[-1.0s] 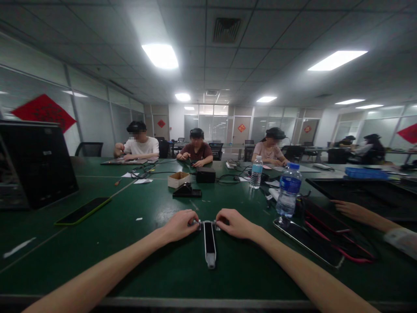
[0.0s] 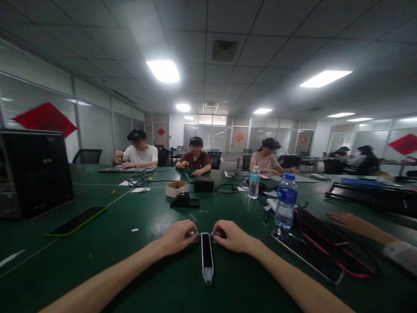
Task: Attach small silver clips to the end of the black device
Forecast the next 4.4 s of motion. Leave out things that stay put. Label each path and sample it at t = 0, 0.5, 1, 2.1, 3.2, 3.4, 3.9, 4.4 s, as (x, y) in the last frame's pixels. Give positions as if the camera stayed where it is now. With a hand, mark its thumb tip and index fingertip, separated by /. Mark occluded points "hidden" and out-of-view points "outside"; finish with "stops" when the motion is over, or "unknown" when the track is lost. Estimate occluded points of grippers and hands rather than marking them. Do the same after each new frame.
right hand: (216, 238)/(215, 236) (215, 236)/(215, 236) (216, 238)/(215, 236) (215, 238)/(215, 237) (246, 204)/(247, 200) (248, 203)/(244, 196) stops

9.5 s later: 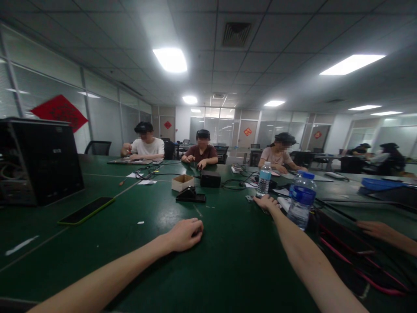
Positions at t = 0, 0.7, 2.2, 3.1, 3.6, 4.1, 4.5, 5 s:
black and silver oblong device: (257, 197) (257, 196) (258, 202) (260, 203) (257, 202) (258, 202) (260, 202) (261, 205)
left hand: (200, 236)/(201, 235) (200, 235)/(201, 235) (200, 236)/(200, 235) (185, 204)/(185, 199) (206, 243)/(204, 243) (202, 240)/(202, 241) stops
right hand: (253, 196)/(266, 197) (253, 197)/(266, 197) (258, 205)/(262, 202) (259, 206)/(261, 203) (259, 205)/(261, 202) (260, 207)/(262, 203) (258, 203)/(265, 205) (267, 209)/(267, 205)

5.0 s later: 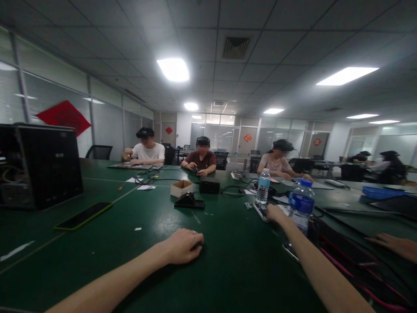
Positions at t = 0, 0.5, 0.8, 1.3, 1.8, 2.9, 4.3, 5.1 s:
right hand: (267, 217)/(267, 213) (269, 214)/(266, 212) (270, 213)/(267, 212) (262, 208)/(264, 209) (257, 211)/(261, 211) (258, 212)/(262, 212) (255, 210)/(259, 212) (255, 209)/(259, 211)

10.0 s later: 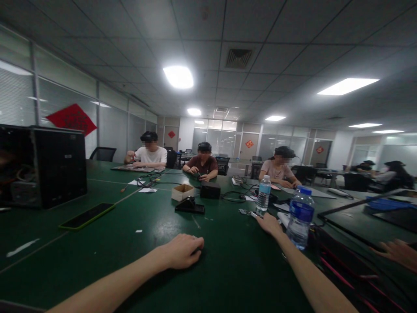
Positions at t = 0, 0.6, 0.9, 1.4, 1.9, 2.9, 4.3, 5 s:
black and silver oblong device: (256, 217) (255, 215) (258, 214) (260, 214) (247, 225) (206, 260) (199, 263) (199, 262)
bunch of small silver clips: (243, 211) (243, 211) (243, 211) (243, 211) (243, 211) (243, 211) (241, 210) (224, 234)
left hand: (199, 256)/(201, 254) (200, 255)/(202, 253) (200, 255)/(202, 254) (200, 254)/(202, 253) (200, 254)/(202, 253) (199, 240)/(206, 239) (200, 242)/(207, 241) (201, 241)/(207, 242)

